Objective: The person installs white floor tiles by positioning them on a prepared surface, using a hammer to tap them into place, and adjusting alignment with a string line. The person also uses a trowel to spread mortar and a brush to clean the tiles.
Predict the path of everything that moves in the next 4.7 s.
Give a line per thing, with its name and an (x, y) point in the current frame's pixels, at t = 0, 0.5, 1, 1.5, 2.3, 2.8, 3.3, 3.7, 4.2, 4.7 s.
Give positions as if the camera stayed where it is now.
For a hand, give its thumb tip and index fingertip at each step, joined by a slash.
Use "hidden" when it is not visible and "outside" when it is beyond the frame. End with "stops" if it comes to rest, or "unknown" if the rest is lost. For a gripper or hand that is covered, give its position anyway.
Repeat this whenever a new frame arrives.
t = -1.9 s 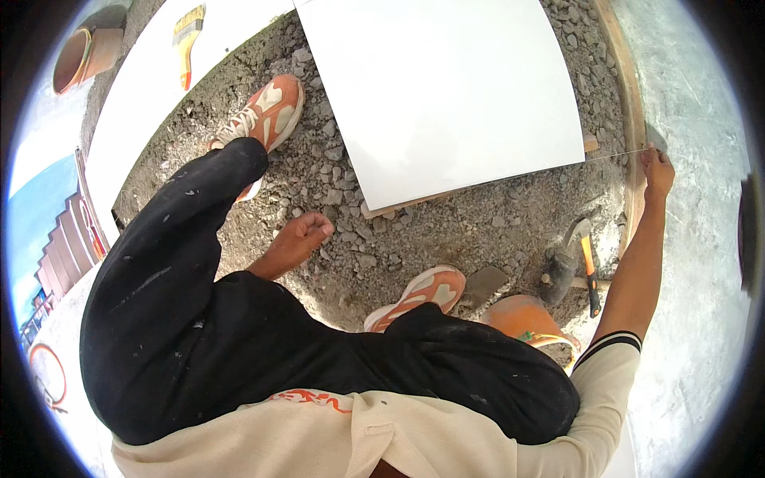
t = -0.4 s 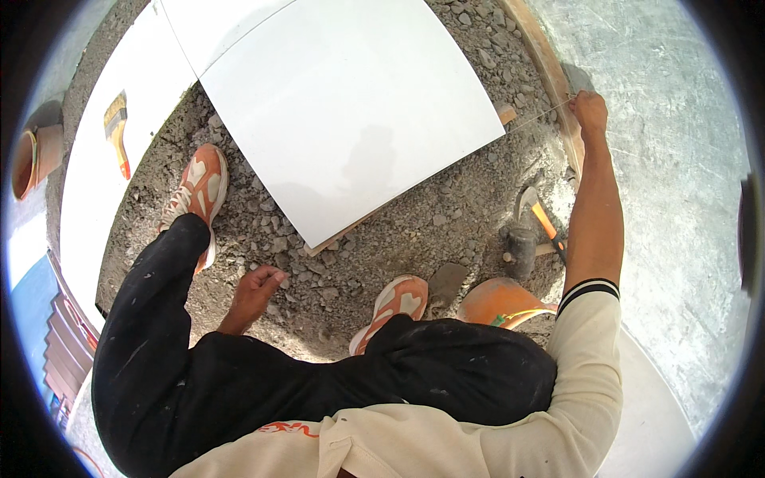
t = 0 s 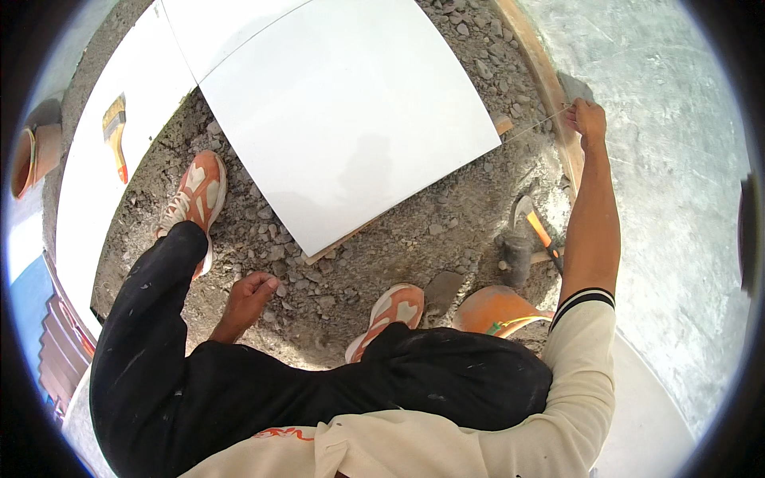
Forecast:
right hand: (577, 100)/(570, 104) (573, 100)/(574, 108) (573, 100)/(572, 103) (575, 100)/(572, 103) (576, 101)/(573, 104) (577, 95)/(575, 105) (576, 102)/(574, 110) (569, 114)/(569, 110) (577, 100)/(577, 115) (573, 101)/(576, 112)

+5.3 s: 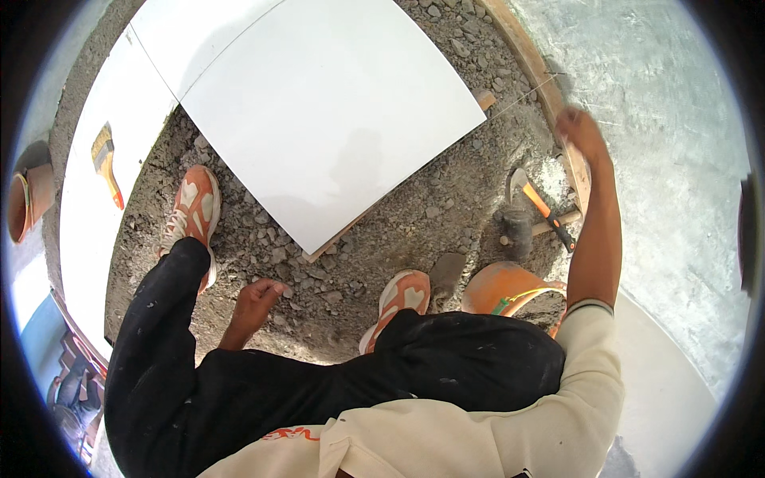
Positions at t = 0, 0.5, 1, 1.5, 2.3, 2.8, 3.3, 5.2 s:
claw hammer with orange and black handle: (538, 202) (539, 194) (524, 273) (566, 368) hidden outside (151, 423) (173, 396)
metal nail: hidden hidden hidden (118, 363) (118, 363) (118, 363) (118, 363) (132, 395)
thin string line: (520, 97) (520, 97) (520, 97) (520, 97) (520, 97) (520, 97) (520, 97) (132, 402)
left hand: (281, 286)/(286, 290) (263, 313)/(263, 288) (222, 464)/(236, 454) outside outside outside (181, 476)/(185, 475) (133, 406)/(132, 399)
right hand: (557, 116)/(562, 123) (537, 201)/(538, 187) (511, 267)/(509, 259) (542, 382)/(550, 345) unknown

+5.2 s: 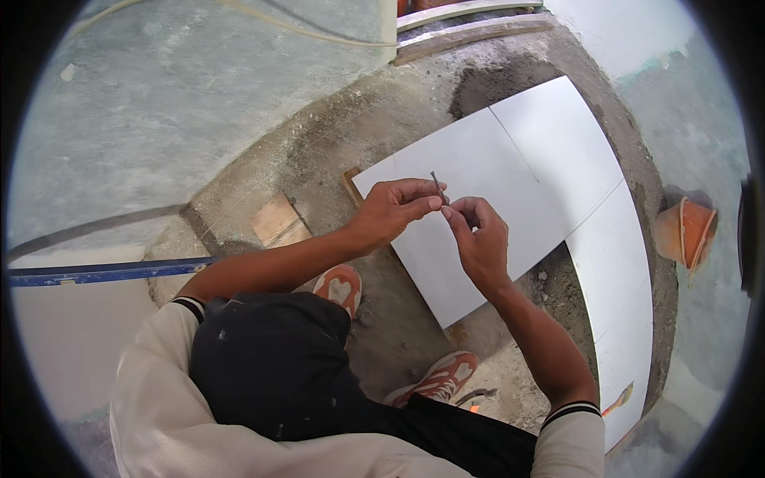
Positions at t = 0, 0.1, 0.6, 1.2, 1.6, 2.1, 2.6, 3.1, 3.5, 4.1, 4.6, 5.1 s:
metal nail: (438, 186) (424, 181) (395, 173) (246, 93) (252, 103) (296, 111) (393, 235) (402, 257) (394, 255) (404, 218) (407, 228) (398, 223)
thin string line: (446, 204) (437, 199) (426, 208) (380, 240) (380, 245) (323, 148) (417, 248) (421, 269) (410, 266) (412, 236) (419, 243) (411, 243)
left hand: (438, 202)/(442, 194) (429, 192)/(433, 191) (394, 172)/(401, 176) (241, 85)/(246, 83) (253, 98)/(256, 97) (298, 109)/(299, 109) (380, 238)/(386, 229) (388, 259)/(387, 252) (387, 259)/(388, 250) (399, 241)/(409, 217) (406, 231)/(408, 233) (404, 230)/(404, 236)
right hand: (450, 211)/(455, 210) (438, 205)/(445, 204) (418, 211)/(429, 195) (406, 285)/(408, 286) (403, 291)/(405, 299) (415, 287)/(417, 283) (393, 238)/(397, 231) (403, 259)/(412, 254) (401, 259)/(408, 257) (413, 234)/(417, 234) (410, 241)/(417, 239) (409, 242)/(413, 245)

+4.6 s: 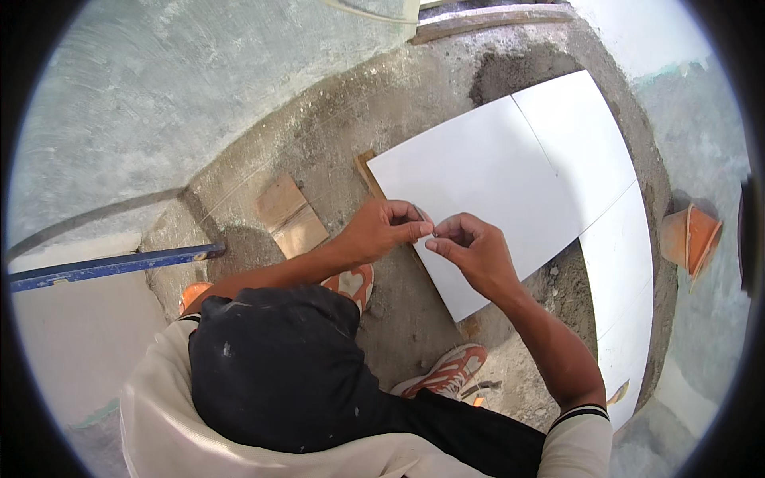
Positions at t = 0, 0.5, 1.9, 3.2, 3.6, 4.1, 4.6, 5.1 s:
metal nail: (427, 223) (418, 219) hidden hidden (433, 209) (431, 221) (410, 227) (416, 227)
thin string line: (432, 235) (425, 234) hidden hidden hidden hidden (411, 232) (420, 238)
left hand: (427, 228)/(428, 229) (426, 227)/(424, 233) (437, 218)/(436, 221) (431, 213)/(433, 216) (432, 216)/(434, 220) (430, 210)/(433, 213) (411, 212)/(410, 214) (410, 202)/(409, 209)
right hand: (433, 240)/(439, 237) (431, 240)/(434, 243) (444, 231)/(452, 227) (434, 230)/(439, 230) (433, 229)/(440, 229) (430, 235)/(436, 237) (416, 240)/(419, 238) (421, 247)/(428, 243)

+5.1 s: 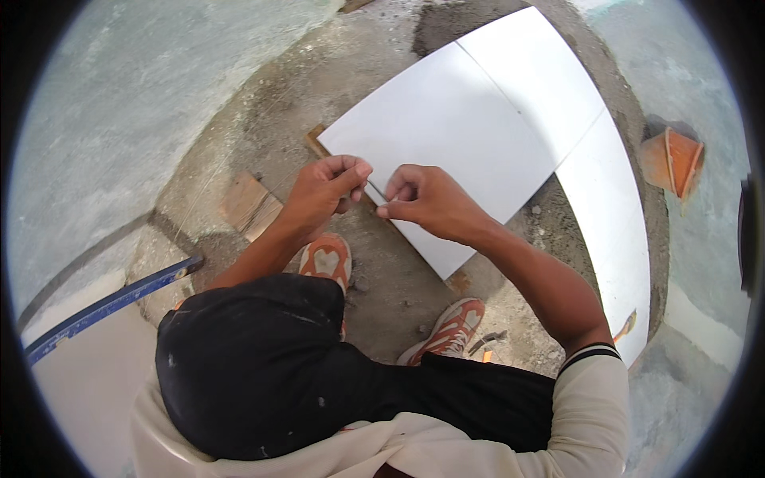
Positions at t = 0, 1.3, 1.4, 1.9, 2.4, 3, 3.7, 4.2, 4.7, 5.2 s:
thin string line: (382, 201) (352, 116) (354, 118) (349, 155) (395, 220) (349, 168) (302, 120) (332, 132) (340, 130) (338, 133)
left hand: (365, 166)/(365, 173) (218, 114)/(220, 119) (212, 117)/(212, 121) (330, 171)/(339, 170) (278, 106)/(277, 106) (274, 83)/(270, 89) (300, 105)/(293, 118) (322, 122)/(325, 132) (335, 127)/(336, 129) (333, 124)/(335, 134)
right hand: (386, 210)/(393, 205) (423, 113)/(430, 129) (419, 120)/(426, 134) (359, 156)/(367, 169) (366, 191)/(368, 194) (369, 183)/(372, 185) (303, 116)/(310, 115) (337, 126)/(331, 128) (341, 134)/(337, 118) (345, 132)/(347, 125)

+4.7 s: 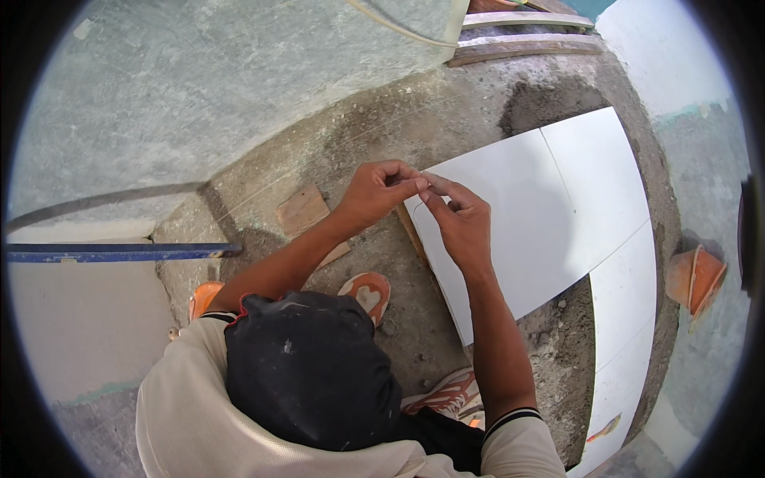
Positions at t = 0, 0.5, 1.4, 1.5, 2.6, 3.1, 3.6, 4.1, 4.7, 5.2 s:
metal nail: hidden hidden (449, 178) (437, 178) (423, 175) (419, 171) (393, 147) (367, 144) (375, 153) (377, 154)
thin string line: (426, 188) (422, 190) (416, 207) (415, 208) (414, 206) (421, 201) (418, 216) (395, 158) (393, 171) (385, 170)
left hand: (422, 183)/(421, 185) (421, 180)/(419, 189) (418, 175)/(419, 179) (414, 173)/(415, 175) (417, 185)/(416, 182) (414, 177)/(413, 177) (395, 154)/(398, 150) (368, 144)/(376, 149) (383, 165)/(385, 157) (379, 161)/(382, 154)
right hand: (427, 192)/(426, 176) (430, 192)/(432, 186) (444, 183)/(442, 179) (446, 187)/(442, 178) (437, 185)/(436, 173) (434, 175)/(437, 170) (409, 167)/(415, 158) (419, 152)/(411, 165) (401, 173)/(403, 181) (388, 178)/(390, 187)

